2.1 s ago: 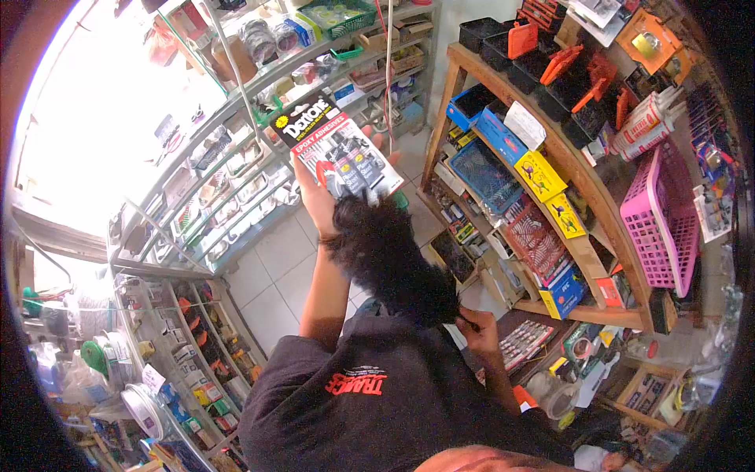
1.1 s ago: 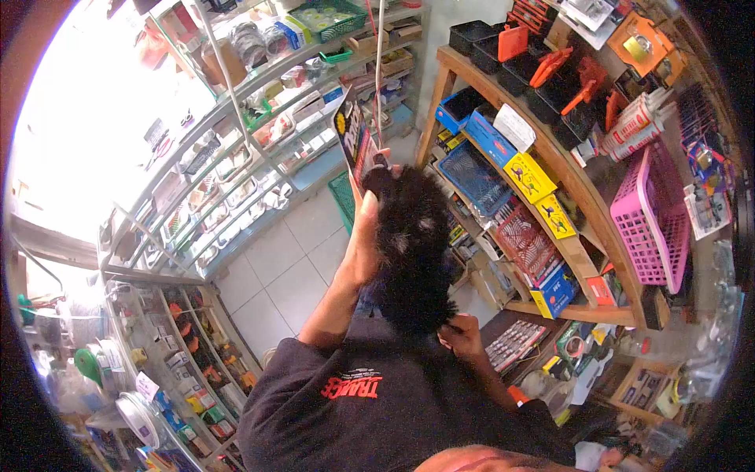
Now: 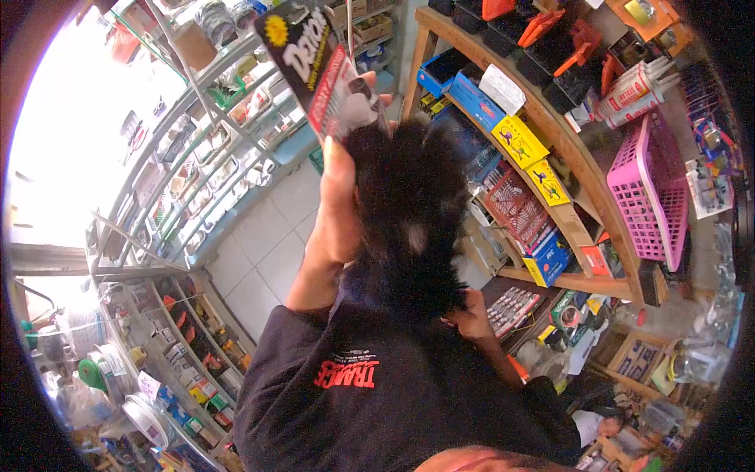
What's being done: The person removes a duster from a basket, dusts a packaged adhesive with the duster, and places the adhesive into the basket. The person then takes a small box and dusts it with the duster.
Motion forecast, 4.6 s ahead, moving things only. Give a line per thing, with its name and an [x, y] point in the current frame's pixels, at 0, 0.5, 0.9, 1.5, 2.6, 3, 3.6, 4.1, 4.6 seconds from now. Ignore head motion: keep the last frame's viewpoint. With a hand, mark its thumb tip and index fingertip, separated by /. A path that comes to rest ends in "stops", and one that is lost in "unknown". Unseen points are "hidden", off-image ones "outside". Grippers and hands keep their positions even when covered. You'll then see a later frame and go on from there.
Dextone epoxy adhesive pack: [336, 94] [370, 80] [364, 80] [335, 88] [313, 115] [348, 131] [346, 129] [362, 137] [350, 145]
black feather duster: [410, 230] [452, 212] [423, 202] [431, 218] [471, 207] [427, 213] [443, 192] [431, 185] [441, 200]
left hand: [321, 127]/[363, 77] [350, 103]/[371, 65] [342, 110]/[362, 73] [302, 83]/[344, 58] [255, 81]/[333, 69] [307, 76]/[364, 77] [297, 88]/[332, 83] [310, 107]/[338, 99] [309, 112]/[332, 102]
right hand: [442, 308]/[448, 312] [464, 301]/[460, 290] [443, 299]/[439, 290] [455, 289]/[459, 297] [473, 286]/[475, 299] [483, 280]/[488, 268] [504, 277]/[510, 269] [495, 274]/[503, 267] [499, 275]/[505, 263]

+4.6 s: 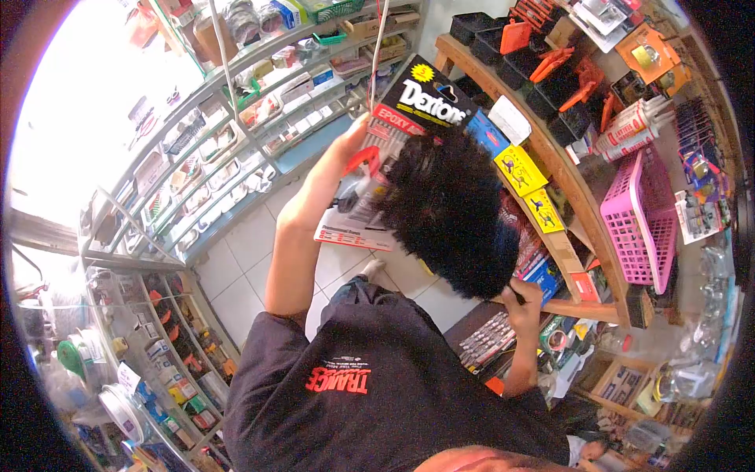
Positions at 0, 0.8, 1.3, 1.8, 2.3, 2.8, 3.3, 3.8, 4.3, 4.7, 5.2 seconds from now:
Dextone epoxy adhesive pack: [387, 156] [389, 149] [392, 145] [385, 147] [382, 154] [389, 164] [381, 167] [353, 141] [325, 132] [314, 144] [327, 180]
black feather duster: [451, 218] [423, 237] [425, 232] [422, 234] [427, 242] [413, 247] [395, 244] [410, 247] [416, 230] [408, 246] [412, 257]
left hand: [357, 119]/[372, 115] [341, 111]/[368, 116] [350, 106]/[365, 103] [337, 108]/[356, 112] [341, 110]/[366, 109] [362, 126]/[406, 129] [344, 129]/[392, 137] [318, 133]/[354, 124] [285, 149]/[322, 126] [328, 173]/[281, 132] [357, 220]/[303, 160]
right hand: [500, 291]/[506, 280] [486, 297]/[491, 286] [487, 296]/[494, 292] [489, 294]/[495, 285] [494, 297]/[500, 291] [476, 299]/[480, 287] [468, 297]/[471, 288] [481, 296]/[484, 286] [463, 312]/[467, 318] [460, 316]/[463, 321] [446, 312]/[451, 301]

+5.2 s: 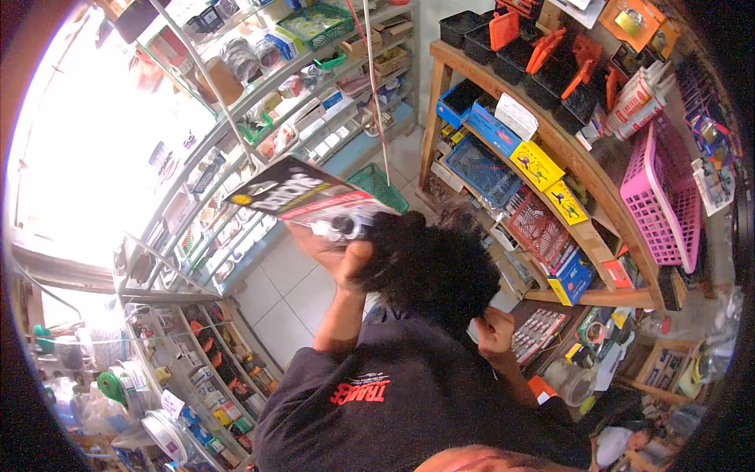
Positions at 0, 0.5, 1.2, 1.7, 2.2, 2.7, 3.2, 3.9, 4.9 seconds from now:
Dextone epoxy adhesive pack: [330, 215] [332, 201] [345, 208] [339, 212] [361, 209] [357, 193] [411, 231] [374, 223] [408, 210]
black feather duster: [434, 269] [428, 265] [425, 266] [432, 275] [436, 266] [435, 264] [451, 255] [458, 249] [463, 240]
left hand: [358, 249]/[309, 197] [340, 225]/[307, 192] [373, 236]/[338, 196] [347, 240]/[320, 192] [382, 237]/[322, 178] [383, 215]/[337, 174] [383, 247]/[377, 204] [365, 250]/[353, 200] [398, 242]/[386, 194]
right hand: [472, 320]/[476, 309] [468, 314]/[471, 308] [468, 312]/[472, 311] [468, 315]/[479, 321] [468, 316]/[482, 323] [470, 319]/[483, 324] [532, 294]/[539, 292] [529, 291]/[534, 279] [536, 286]/[539, 282]

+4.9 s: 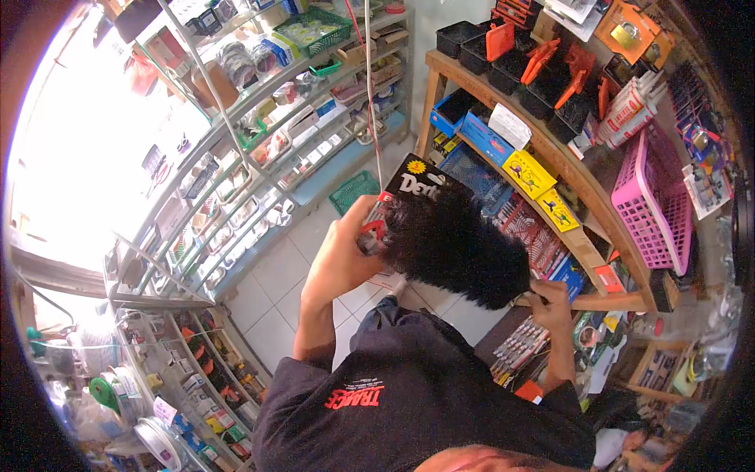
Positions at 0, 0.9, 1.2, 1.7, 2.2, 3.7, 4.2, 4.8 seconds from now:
Dextone epoxy adhesive pack: [407, 218] [413, 246] [418, 235] [416, 216] [410, 196] [408, 188] [323, 190] [281, 181]
black feather duster: [458, 248] [444, 236] [460, 218] [437, 231] [408, 245] [441, 184] [370, 193] [348, 183]
left hand: [397, 250]/[386, 203] [415, 256]/[408, 206] [421, 259]/[414, 207] [398, 219]/[407, 203] [367, 205]/[392, 185] [397, 190]/[409, 172] [303, 191]/[326, 169] [263, 187]/[282, 165]
right hand: [530, 292]/[533, 287] [513, 286]/[515, 276] [513, 279]/[516, 269] [500, 289]/[501, 278] [469, 301]/[468, 296] [473, 261]/[480, 276] [427, 255]/[438, 271] [407, 238]/[413, 245]

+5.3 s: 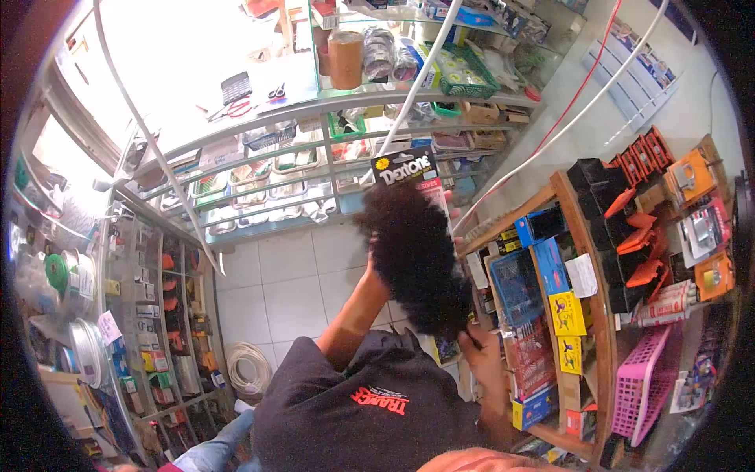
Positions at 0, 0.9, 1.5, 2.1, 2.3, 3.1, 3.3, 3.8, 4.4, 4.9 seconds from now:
Dextone epoxy adhesive pack: [413, 210] [407, 203] [420, 201] [407, 240] [405, 241] [423, 223] [435, 228] [463, 234] [489, 250] [452, 250]
black feather duster: [419, 260] [443, 234] [406, 267] [447, 259] [451, 266] [442, 286] [425, 300] [450, 294] [460, 280] [468, 251]
left hand: [381, 202]/[430, 191] [382, 189]/[428, 178] [394, 188]/[438, 175] [399, 227]/[415, 224] [396, 222]/[418, 211] [378, 199]/[433, 185] [386, 207]/[444, 193] [419, 206]/[480, 202] [473, 227]/[509, 235] [440, 216]/[486, 209]
right hand: [460, 337]/[464, 339] [457, 316]/[458, 320] [459, 330]/[458, 330] [470, 341]/[469, 352] [469, 357]/[467, 354] [472, 363]/[471, 348] [471, 370]/[469, 358] [475, 372]/[475, 361] [481, 361]/[481, 350] [478, 336]/[476, 324]

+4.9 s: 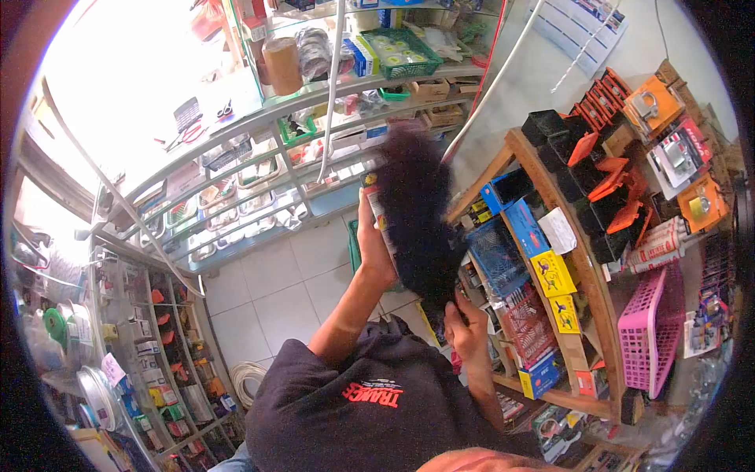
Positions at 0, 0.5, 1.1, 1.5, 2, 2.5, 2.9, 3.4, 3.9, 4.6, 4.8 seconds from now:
Dextone epoxy adhesive pack: [389, 224] [391, 224] [395, 228] [472, 211] [585, 241] [577, 314] [568, 320] [577, 318] [590, 318] [595, 299] [599, 307]
black feather duster: [419, 224] [430, 220] [422, 247] [440, 264] [527, 303] [564, 360] [566, 360] [581, 341] [579, 337] [564, 309] [566, 305]
left hand: [368, 192]/[419, 177] [363, 187]/[414, 174] [370, 184]/[419, 173] [448, 173]/[502, 181] [582, 191]/[610, 225] [597, 271]/[607, 301] [588, 275]/[599, 306] [596, 277]/[608, 304] [605, 272]/[620, 300] [601, 276]/[617, 288] [603, 283]/[619, 304]
right hand: [446, 310]/[443, 299] [448, 313]/[444, 311] [458, 326]/[453, 329] [474, 356]/[475, 343] [528, 393]/[532, 380] [570, 431]/[574, 421] [589, 422]/[590, 415] [583, 415]/[585, 407] [563, 410]/[562, 406] [528, 379]/[518, 389] [527, 372]/[519, 385]

